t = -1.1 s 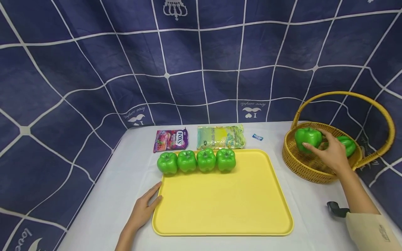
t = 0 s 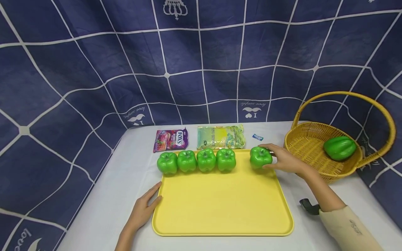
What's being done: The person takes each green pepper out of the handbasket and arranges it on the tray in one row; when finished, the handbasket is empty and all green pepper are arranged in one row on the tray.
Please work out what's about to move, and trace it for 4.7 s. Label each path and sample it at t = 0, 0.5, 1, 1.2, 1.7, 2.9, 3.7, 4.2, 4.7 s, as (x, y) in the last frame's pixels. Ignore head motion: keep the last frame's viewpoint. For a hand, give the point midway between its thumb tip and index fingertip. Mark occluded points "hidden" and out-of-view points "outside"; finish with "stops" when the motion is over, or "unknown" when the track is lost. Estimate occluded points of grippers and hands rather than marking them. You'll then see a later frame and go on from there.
green bell pepper: (261, 158) (246, 159) stops
right hand: (260, 158) (245, 160) (244, 159) (248, 158) (288, 150) (328, 141) (332, 148) (331, 149) (328, 149)

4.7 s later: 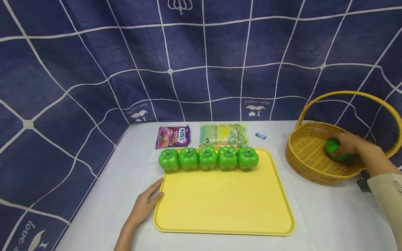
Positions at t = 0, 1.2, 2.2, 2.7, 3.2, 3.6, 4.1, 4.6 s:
green bell pepper: (339, 149) (330, 146) (317, 138) (310, 135) (303, 136) (293, 141) (281, 149) (272, 155)
right hand: (333, 149) (326, 144) (319, 139) (318, 137) (306, 139) (296, 142) (281, 149) (271, 155)

